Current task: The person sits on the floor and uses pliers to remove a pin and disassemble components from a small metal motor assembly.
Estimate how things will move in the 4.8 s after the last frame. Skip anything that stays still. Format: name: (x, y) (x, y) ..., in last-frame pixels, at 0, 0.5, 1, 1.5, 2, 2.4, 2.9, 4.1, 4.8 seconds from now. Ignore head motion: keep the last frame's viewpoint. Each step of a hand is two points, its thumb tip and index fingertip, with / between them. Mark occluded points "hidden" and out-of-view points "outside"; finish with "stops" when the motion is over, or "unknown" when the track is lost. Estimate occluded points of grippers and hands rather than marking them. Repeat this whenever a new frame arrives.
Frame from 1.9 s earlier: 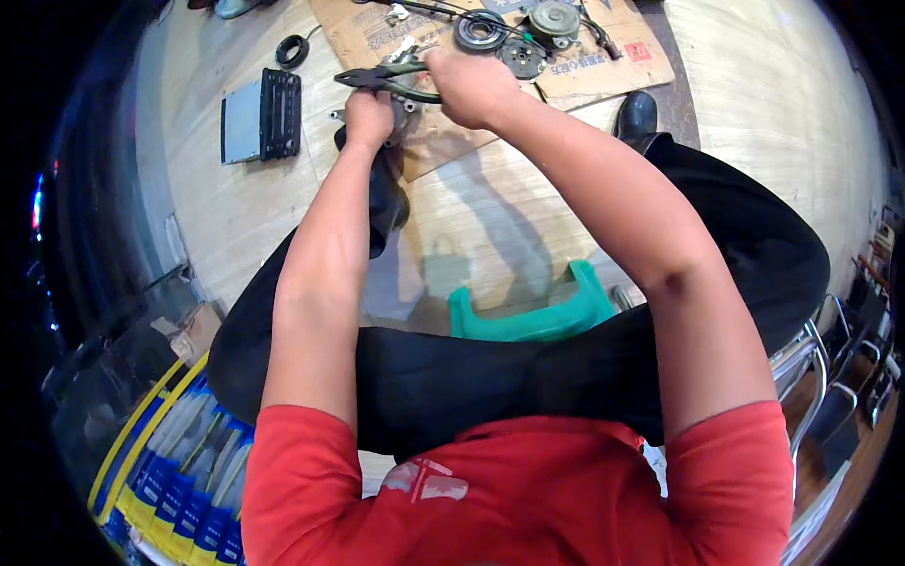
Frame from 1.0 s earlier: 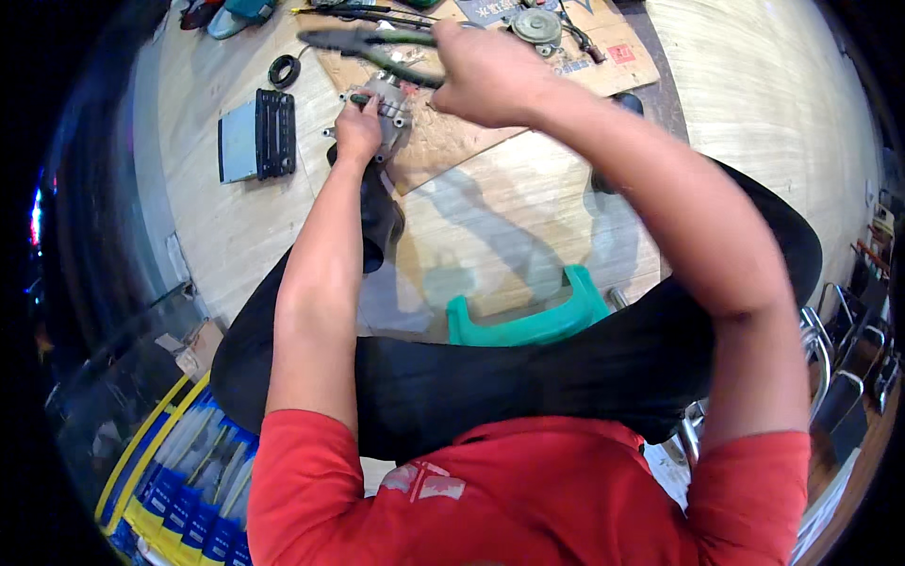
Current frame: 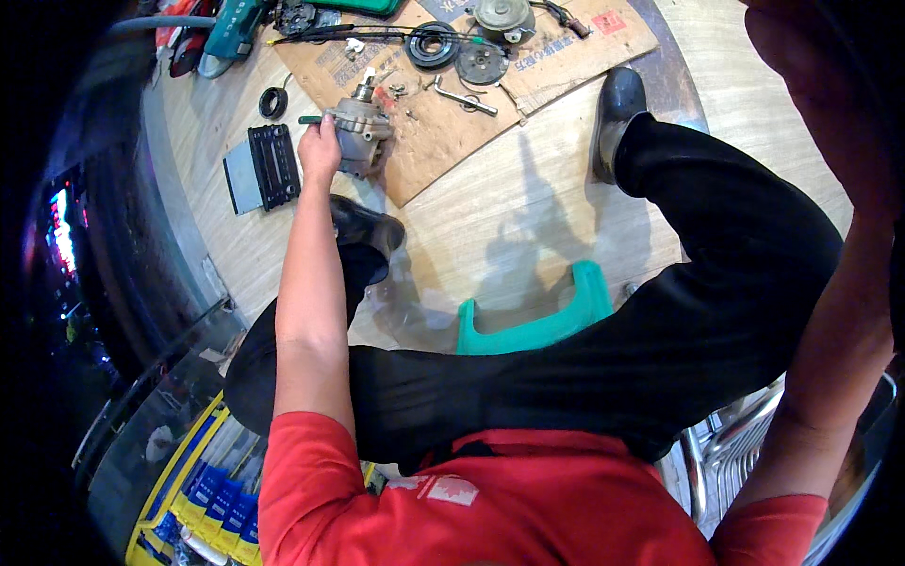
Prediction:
gray metal motor housing: (359, 136) (359, 136) (362, 135) (361, 130) (350, 123) (341, 118) (342, 116) (356, 140) (367, 146)
small green-handled screwdriver: (318, 120) (315, 115) (323, 128) (319, 125) (303, 94) (298, 80) (297, 81) (342, 134) (403, 127)
left hand: (328, 114)/(327, 124) (326, 109)/(324, 122) (361, 140)/(338, 129) (394, 142)/(332, 121) (362, 127)/(320, 102) (348, 111)/(325, 92) (349, 112)/(325, 92) (353, 138)/(323, 123) (397, 140)/(339, 135)

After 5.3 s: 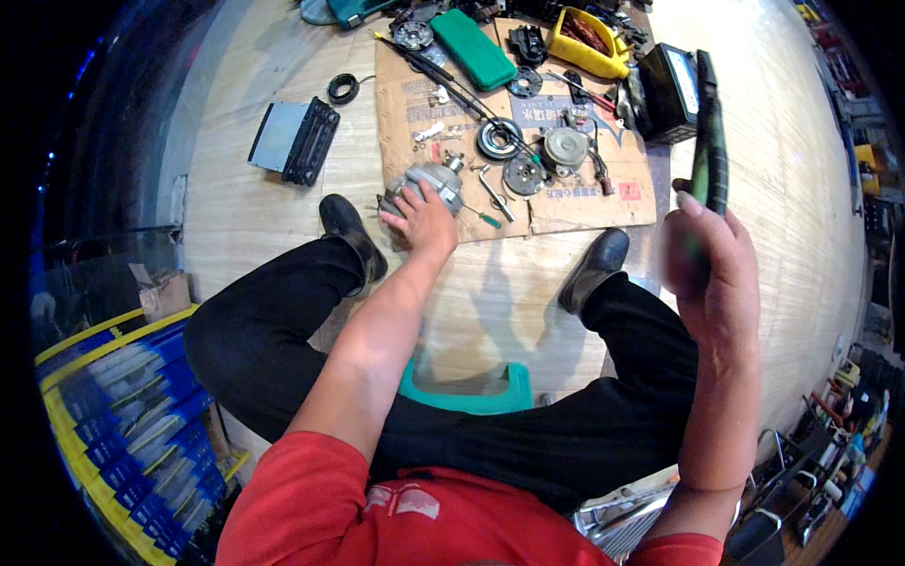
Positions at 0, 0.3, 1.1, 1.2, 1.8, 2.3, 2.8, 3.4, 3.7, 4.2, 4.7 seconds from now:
green-handled pliers: (710, 153) (650, 147) (535, 198) (542, 201) (547, 209) stops
small green-handled screwdriver: (479, 214) (489, 217) (482, 232) (482, 232) (468, 225) (466, 224) (465, 223) (463, 224) (463, 220) (452, 205) (452, 206)
left hand: (431, 206)/(417, 181) (447, 200)/(435, 162) (446, 224)/(422, 174) (445, 226)/(422, 174) stops
right hand: (685, 193)/(686, 206) (618, 216)/(637, 214) (547, 242)/(562, 226) (546, 236)/(562, 222) (468, 230)/(468, 236) (464, 233)/(462, 234) (463, 232)/(460, 233) (462, 233)/(459, 234) (460, 229)/(459, 229) (452, 220)/(448, 219) (451, 215)/(447, 216)

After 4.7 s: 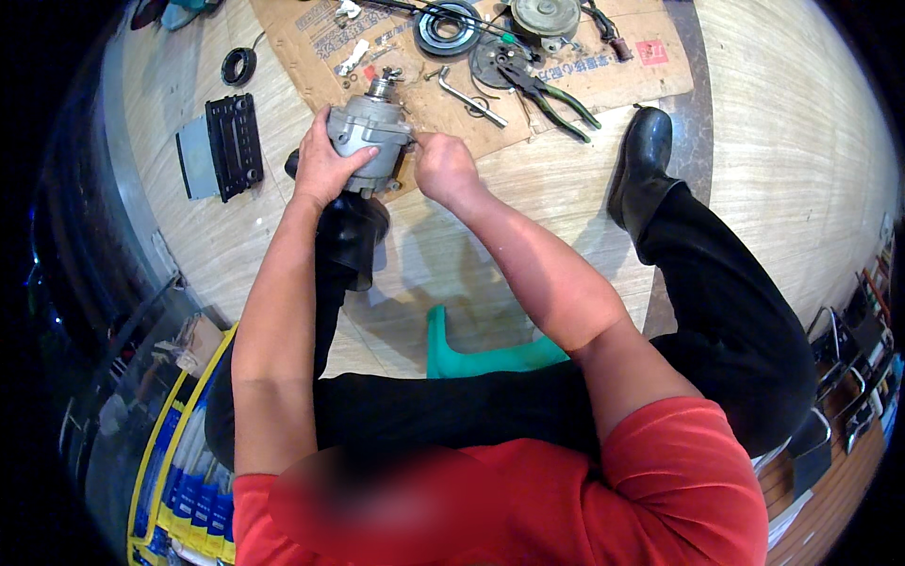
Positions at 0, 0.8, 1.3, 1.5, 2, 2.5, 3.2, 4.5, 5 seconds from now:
green-handled pliers: (547, 98) (547, 98) (547, 98) (547, 98) (547, 98) (547, 98) (536, 89) (257, 129) (269, 111)
gray metal motor housing: (369, 137) (369, 141) (363, 141) (363, 141) (359, 141) (342, 149) (323, 179) stops
small green-handled screwdriver: (416, 140) (417, 133) (391, 133) (388, 133) (376, 128) (340, 101) (309, 132) hidden hidden
left hand: (373, 151)/(325, 107) (364, 151)/(321, 107) (366, 152)/(321, 106) (368, 152)/(321, 106) (374, 151)/(321, 111) (352, 138)/(307, 114) (321, 124)/(318, 121) (299, 117)/(296, 115) (301, 115)/(296, 115)
right hand: (421, 150)/(418, 149) (421, 147)/(410, 138) (396, 143)/(384, 135) (393, 142)/(384, 133) (388, 146)/(389, 136) (345, 111)/(344, 98) (541, 116)/(576, 97) (323, 143)/(318, 99) (343, 137)/(337, 100)

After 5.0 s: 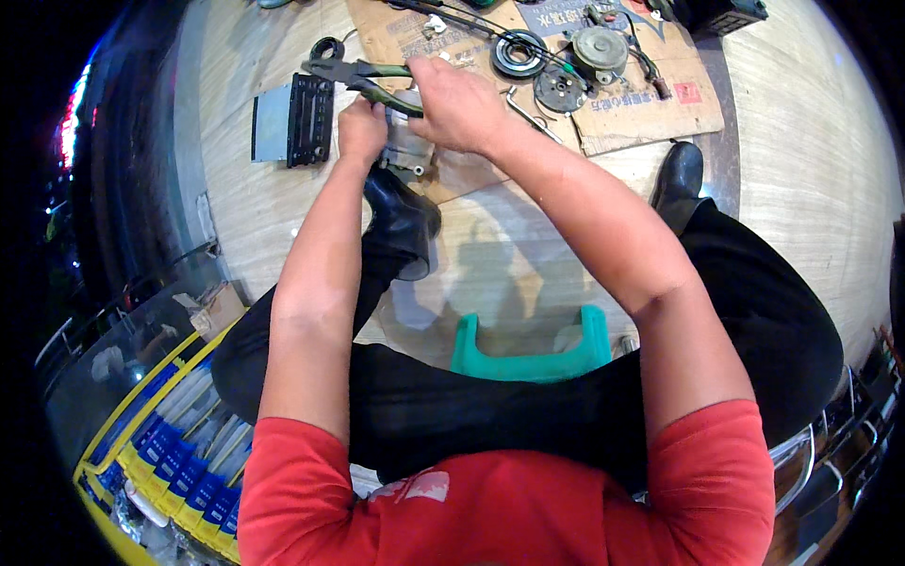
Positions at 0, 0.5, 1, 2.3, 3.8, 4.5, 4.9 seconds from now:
green-handled pliers: (368, 79) (370, 82) (375, 94) (527, 112) (581, 147) stops
gray metal motor housing: (404, 141) (404, 141) (404, 141) (408, 136) (419, 127) (423, 130) (430, 133)
small green-handled screwdriver: hidden hidden hidden (378, 103) (343, 94) (345, 108) (367, 124)
left hand: (380, 105)/(375, 105) (381, 103)/(376, 102) (379, 105)/(374, 104) (403, 145)/(378, 127) (369, 111)/(391, 138) (373, 118)/(397, 144) (389, 131)/(401, 153)
right hand: (425, 118)/(427, 86) (427, 117)/(426, 83) (428, 120)/(427, 84) (531, 148)/(552, 132) (533, 153)/(539, 145) (560, 144)/(565, 135) (568, 140)/(570, 131)

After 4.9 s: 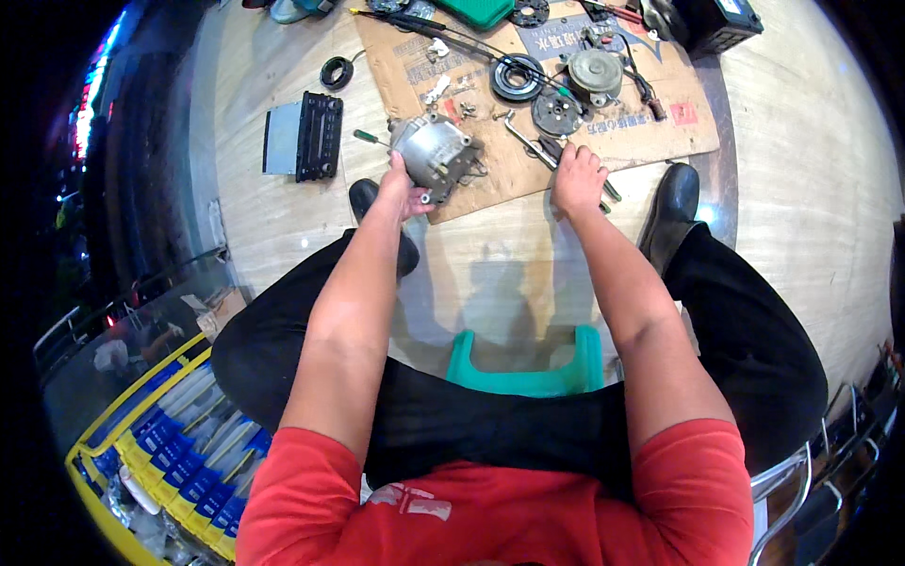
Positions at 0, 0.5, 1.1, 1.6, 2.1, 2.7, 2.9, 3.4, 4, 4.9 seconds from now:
green-handled pliers: (580, 170) (580, 170) (580, 170) (580, 170) (580, 170) (580, 170) (579, 166) (600, 168) stops
gray metal motor housing: (433, 153) (425, 140) (436, 136) (440, 147) (455, 142) (448, 143) (447, 149) (429, 148) (420, 147) (438, 144)
small green-handled screwdriver: (376, 140) (384, 122) (400, 88) (409, 110) (400, 114) (402, 121) (400, 124) (359, 150) (342, 152) (378, 146)
L-shaped metal socket wrench: (527, 144) (527, 144) (527, 144) (527, 144) (527, 144) (527, 144) (527, 144) (527, 144) (519, 138) (494, 178)
left hand: (397, 148)/(409, 170) (460, 145)/(404, 155) (473, 147)/(403, 151) (463, 142)/(398, 151) (461, 136)/(411, 139) (445, 130)/(394, 130) (419, 118)/(404, 123) (374, 133)/(386, 139) (364, 137)/(381, 152) (391, 130)/(395, 136)
right hand: (568, 162)/(571, 153) (435, 131)/(439, 115) (414, 96)/(419, 90) (404, 125)/(412, 112) (383, 132)/(402, 130) (558, 155)/(581, 144) (583, 201)/(604, 178) (615, 195)/(632, 179) (529, 148)/(532, 146) (487, 169)/(485, 183)

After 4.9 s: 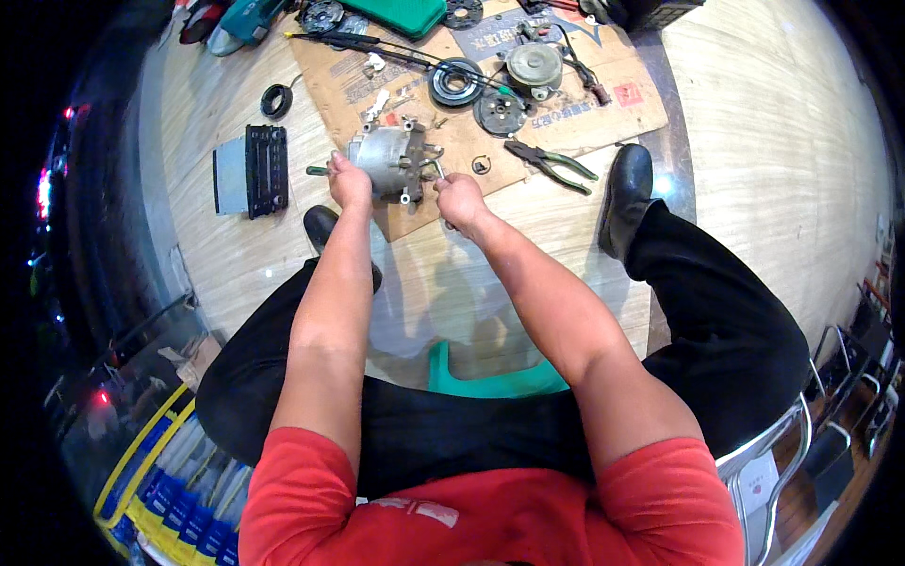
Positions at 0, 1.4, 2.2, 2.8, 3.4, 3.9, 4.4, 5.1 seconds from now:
gray metal motor housing: (386, 161) (396, 159) (400, 159) (409, 151) (403, 157) (398, 153) (400, 148) (390, 154)
small green-handled screwdriver: (327, 171) (341, 170) (341, 164) (341, 164) (341, 164) (341, 164) (339, 176) (344, 182)
left hand: (337, 152)/(343, 157) (385, 169)/(355, 177) (412, 132)/(395, 121) (416, 131)/(399, 109) (407, 131)/(395, 125) (403, 131)/(390, 125) (402, 133)/(381, 115) (436, 190)/(454, 144)
right hand: (438, 179)/(437, 193) (430, 185)/(430, 204) (438, 217)/(447, 208) (452, 208)/(458, 205) (449, 213)/(451, 213) (440, 211)/(449, 212) (443, 191)/(455, 189) (569, 184)/(573, 165)

